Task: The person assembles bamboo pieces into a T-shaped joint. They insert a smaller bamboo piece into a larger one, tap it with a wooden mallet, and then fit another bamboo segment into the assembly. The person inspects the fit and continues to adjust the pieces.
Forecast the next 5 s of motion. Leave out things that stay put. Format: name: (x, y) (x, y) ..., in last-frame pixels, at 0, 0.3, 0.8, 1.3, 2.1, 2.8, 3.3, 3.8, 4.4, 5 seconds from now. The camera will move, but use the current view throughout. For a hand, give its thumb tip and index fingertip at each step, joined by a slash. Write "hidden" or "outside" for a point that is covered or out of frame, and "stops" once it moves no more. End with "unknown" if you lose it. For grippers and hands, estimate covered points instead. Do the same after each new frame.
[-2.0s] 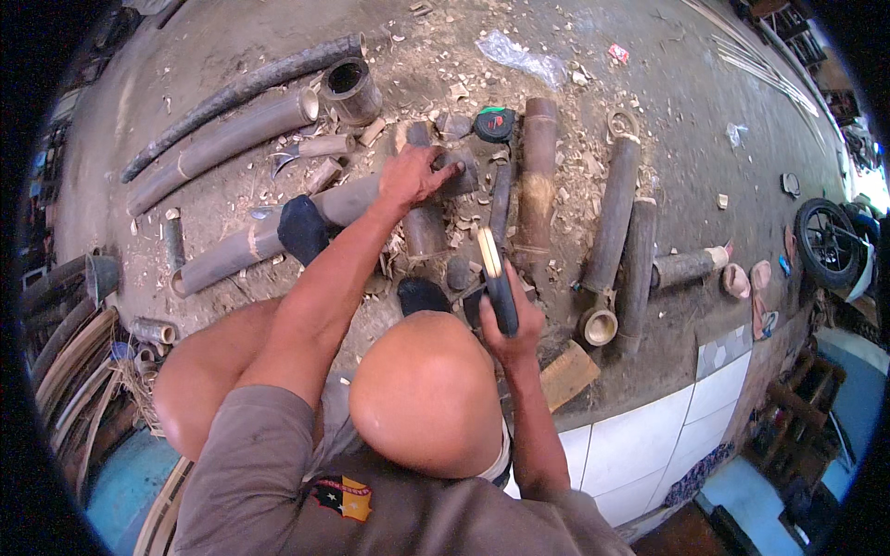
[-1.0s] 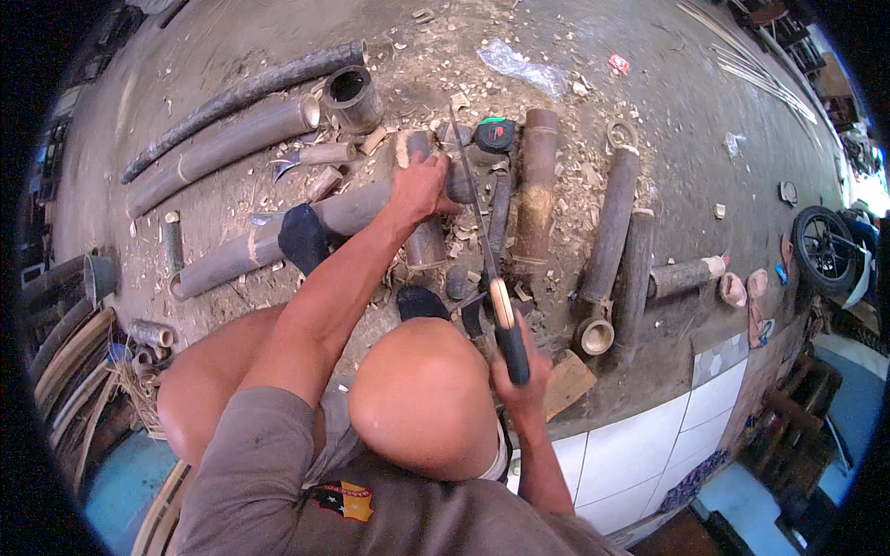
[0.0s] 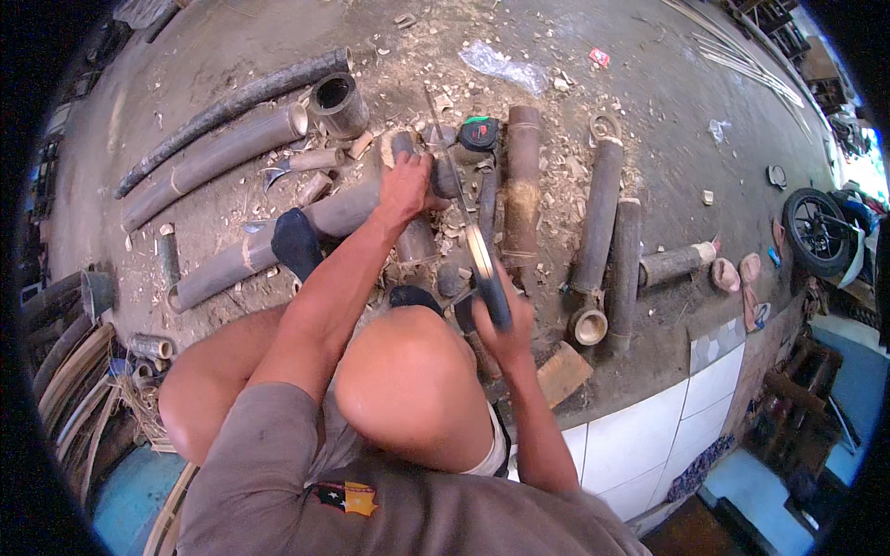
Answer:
hand saw with black and cream handle: (473, 232) (487, 288) (459, 179) (454, 180) (467, 238) (462, 218) (465, 236) (466, 240) (493, 313) (483, 293)
right hand: (479, 307)/(496, 262) (487, 342)/(504, 299) (459, 248)/(482, 215) (457, 251)/(477, 215) (474, 300)/(493, 263) (466, 279)/(488, 243) (471, 299)/(492, 262) (472, 304)/(492, 268) (491, 362)/(509, 324) (481, 341)/(503, 300)

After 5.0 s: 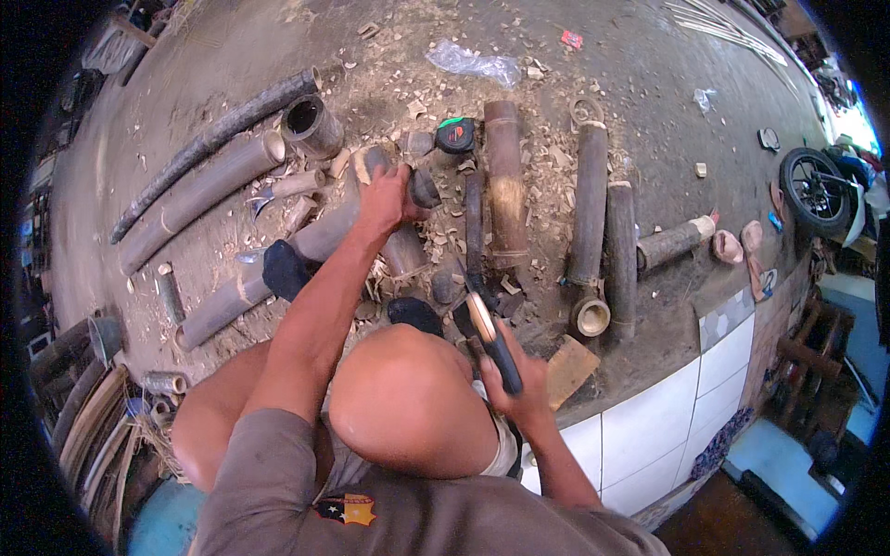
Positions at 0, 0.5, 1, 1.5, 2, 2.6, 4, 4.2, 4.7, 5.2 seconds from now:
hand saw with black and cream handle: (473, 297) (468, 292) (468, 284) (463, 280) (461, 268) (433, 204) (450, 249) (439, 219) stops
right hand: (477, 346)/(495, 303) (474, 342)/(494, 298) (475, 335)/(491, 294) (473, 331)/(490, 288) (471, 327)/(486, 286) (446, 273)/(460, 237) (458, 308)/(475, 271) (449, 290)/(467, 254) (453, 288)/(468, 255) (450, 282)/(467, 247)

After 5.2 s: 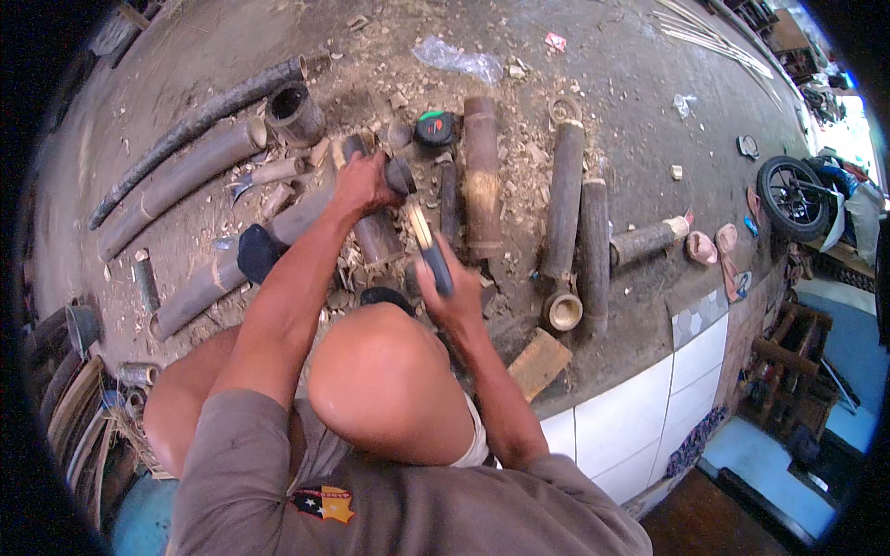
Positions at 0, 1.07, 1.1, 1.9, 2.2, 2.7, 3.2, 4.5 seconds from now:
hand saw with black and cream handle: (414, 210) (443, 298) (451, 314) (409, 194) (437, 273) (438, 270) (437, 272) (426, 253)
right hand: (423, 273)/(441, 239) (445, 344)/(462, 303) (447, 347)/(464, 306) (414, 251)/(433, 217) (442, 325)/(460, 287) (441, 316)/(456, 283) (445, 322)/(461, 287) (432, 303)/(447, 270)

